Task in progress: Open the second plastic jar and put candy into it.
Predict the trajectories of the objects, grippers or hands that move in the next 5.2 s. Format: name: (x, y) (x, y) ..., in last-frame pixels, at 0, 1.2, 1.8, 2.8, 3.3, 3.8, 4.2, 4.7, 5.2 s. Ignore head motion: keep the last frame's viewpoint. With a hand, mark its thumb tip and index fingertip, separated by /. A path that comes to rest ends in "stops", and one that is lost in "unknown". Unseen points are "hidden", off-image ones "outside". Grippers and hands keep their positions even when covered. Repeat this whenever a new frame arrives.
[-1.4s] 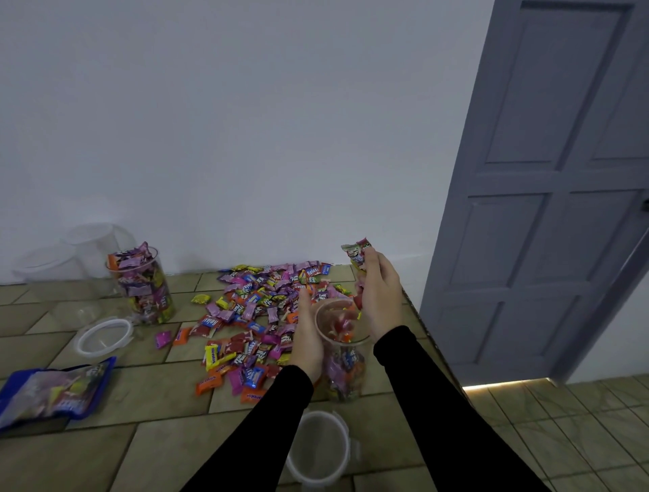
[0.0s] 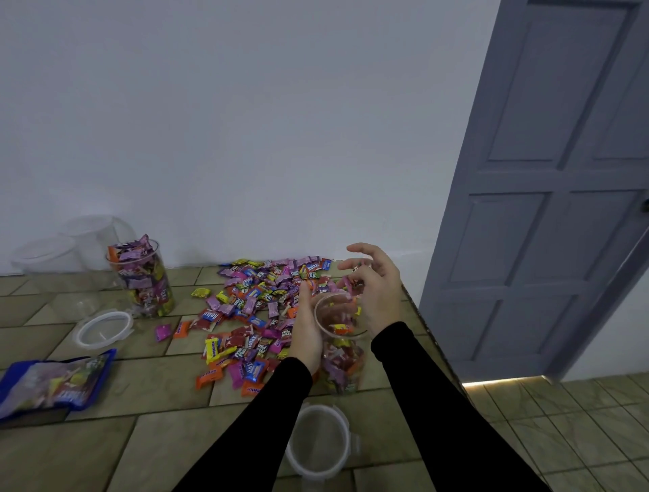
handful of pink and purple candies: hidden hidden (279, 262) (286, 260) (285, 246) (280, 244) (308, 245) (323, 256) (326, 262)
handful of orange, yellow and purple candies: hidden hidden (311, 261) (307, 256) (323, 231) (336, 233) (362, 249) stops
left hand: (305, 280)/(350, 302) (313, 290)/(313, 297) (302, 269)/(288, 256) (286, 260)/(288, 259) (288, 240)/(290, 238) (284, 237)/(284, 234) (308, 235)/(310, 232) (324, 246)/(325, 243) (329, 252)/(331, 255)
right hand: (355, 277)/(345, 253) (336, 274)/(329, 277) (303, 270)/(304, 257) (303, 256)/(303, 246) (319, 228)/(321, 216) (331, 227)/(336, 213) (359, 240)/(366, 230) stops

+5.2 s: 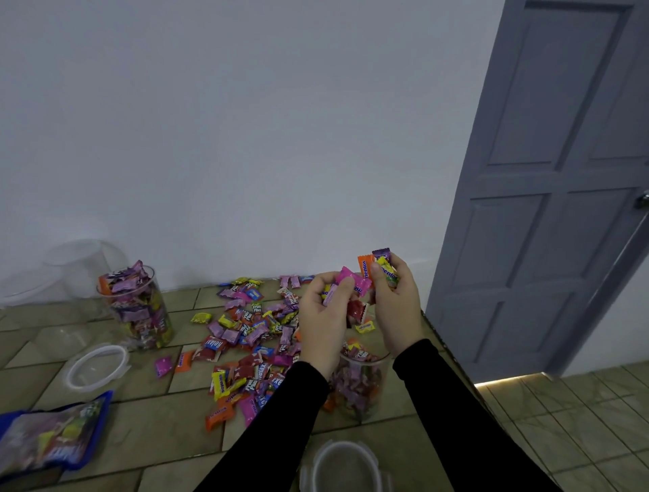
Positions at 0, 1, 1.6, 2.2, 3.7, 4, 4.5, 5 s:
clear plastic jar with candy: (358, 373) (358, 373) (359, 366) (359, 364) (358, 355) stops
handful of orange, yellow and purple candies: (377, 268) (379, 269) (365, 308) (358, 337) hidden hidden hidden hidden
handful of purple wrapped candies: hidden hidden hidden hidden (298, 307) (295, 309) (294, 296) (302, 272)
handful of red and yellow candies: hidden hidden hidden hidden (329, 305) (332, 303) (335, 282) (347, 255)
left hand: (348, 277)/(351, 279) (322, 289)/(340, 290) (331, 301)/(374, 317) (330, 302)/(368, 322) (322, 310)/(313, 299) (304, 316)/(307, 304) (302, 297)/(303, 290) (304, 268)/(306, 263)
right hand: (375, 261)/(379, 252) (379, 260)/(384, 251) (367, 294)/(364, 293) (367, 292)/(344, 278) (321, 304)/(322, 297) (327, 299)/(325, 297) (328, 276)/(325, 275) (346, 236)/(338, 239)

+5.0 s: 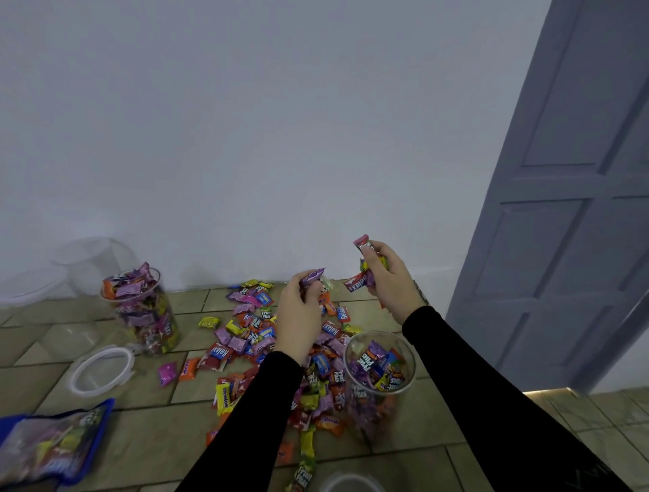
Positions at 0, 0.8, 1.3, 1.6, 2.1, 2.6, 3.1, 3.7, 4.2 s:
handful of purple wrapped candies: (314, 281) (341, 297) (338, 306) (344, 308) (357, 353) hidden hidden hidden hidden
handful of red and yellow candies: (365, 265) (416, 279) (400, 274) (399, 273) (399, 274) (388, 285) (388, 296) (374, 338) (369, 347)
left hand: (316, 277)/(319, 272) (343, 297)/(348, 283) (347, 301)/(348, 293) (353, 319)/(355, 308) (342, 302)/(357, 310) (334, 309)/(375, 327) (339, 309)/(378, 325) (340, 310)/(373, 318) (340, 309)/(368, 319)
right hand: (364, 244)/(356, 247) (438, 256)/(423, 256) (419, 250)/(405, 253) (418, 251)/(405, 254) (416, 251)/(405, 253) (396, 260)/(388, 262) (386, 278)/(376, 273) (379, 310)/(373, 283) (366, 281)/(357, 309)

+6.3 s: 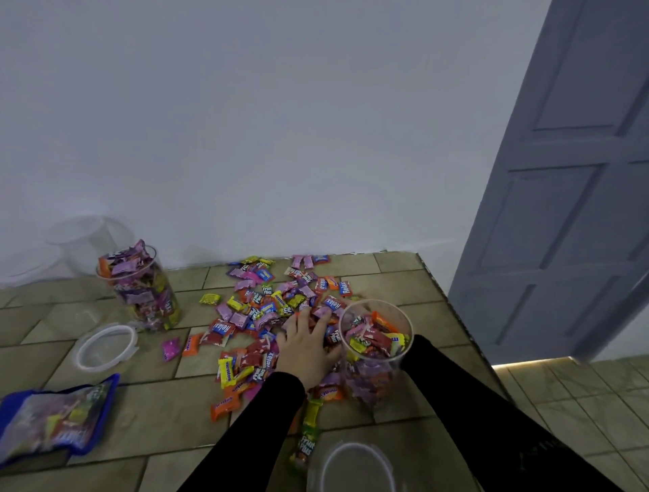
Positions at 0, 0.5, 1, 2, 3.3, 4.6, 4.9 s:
handful of purple and orange candies: hidden (304, 306) (303, 298) (335, 267) (350, 323) hidden hidden
handful of red and blue candies: hidden hidden (335, 293) (381, 260) (370, 274) (362, 311) hidden
left hand: (341, 344)/(328, 307) (324, 312)/(315, 295) (300, 307)/(304, 294) (346, 260)/(348, 261) (324, 283)/(367, 294) (328, 286)/(367, 290) (331, 294)/(359, 295)

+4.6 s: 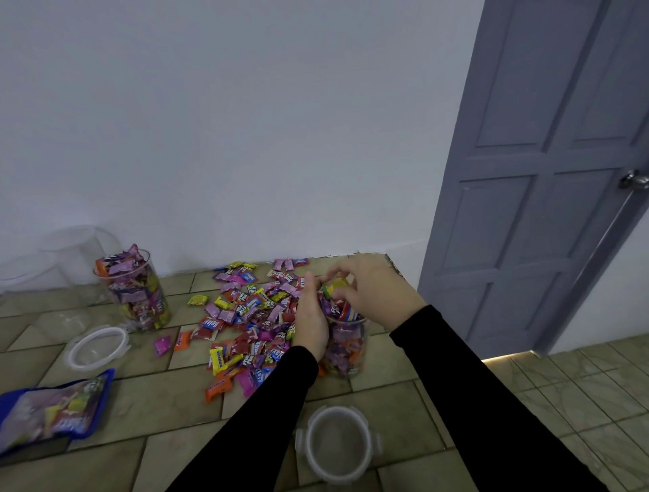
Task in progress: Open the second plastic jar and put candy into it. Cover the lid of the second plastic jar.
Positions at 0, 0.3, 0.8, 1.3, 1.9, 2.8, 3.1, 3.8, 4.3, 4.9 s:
clear plastic jar with candy: (345, 333) (340, 332) (340, 329) (338, 331) (351, 329) (276, 264) (212, 239) (174, 244) (166, 246) (170, 251)
round clear lid with white rim: (338, 443) (338, 443) (338, 443) (338, 443) (331, 434) (249, 341) (210, 311) (180, 291) (170, 292) (176, 308)
left hand: (309, 274)/(342, 277) (311, 278)/(336, 283) (309, 284)/(329, 289) (304, 288)/(325, 298) (334, 407)/(327, 401) (223, 341)/(225, 336) (193, 323)/(202, 325) (185, 297)/(180, 300) (174, 295)/(168, 302) (175, 315)/(175, 319)
right hand: (330, 290)/(323, 277) (326, 297)/(322, 288) (356, 294)/(349, 282) (341, 294)/(343, 275) (335, 331)/(356, 286) (253, 253)/(279, 229) (187, 229)/(213, 208) (151, 242)/(175, 225) (145, 244)/(168, 225) (149, 249)/(173, 230)

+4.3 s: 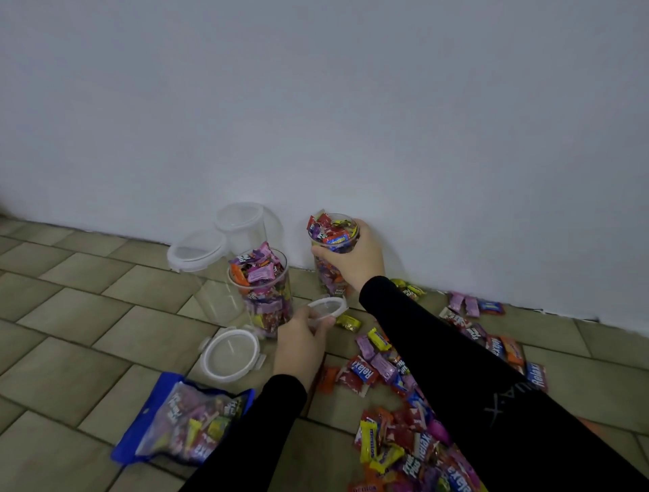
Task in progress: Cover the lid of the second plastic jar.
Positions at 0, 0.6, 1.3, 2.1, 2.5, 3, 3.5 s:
round clear lid with white rim: (326, 309) (326, 325) (311, 330) stops
empty clear plastic jar with lid: (209, 277) (209, 277) (209, 277) (205, 282) (169, 269) (267, 325) (540, 453)
left hand: (330, 317)/(321, 323) (324, 336)/(322, 338) (271, 278)/(273, 285) (216, 291)/(186, 266) (187, 283)/(139, 258) (275, 346)/(224, 287) outside/(495, 372)
right hand: (312, 248)/(339, 225) (316, 256)/(343, 232) (281, 245)/(288, 213) (204, 258)/(197, 251) (167, 244)/(155, 233) (287, 278)/(270, 259) (646, 424)/(617, 398)

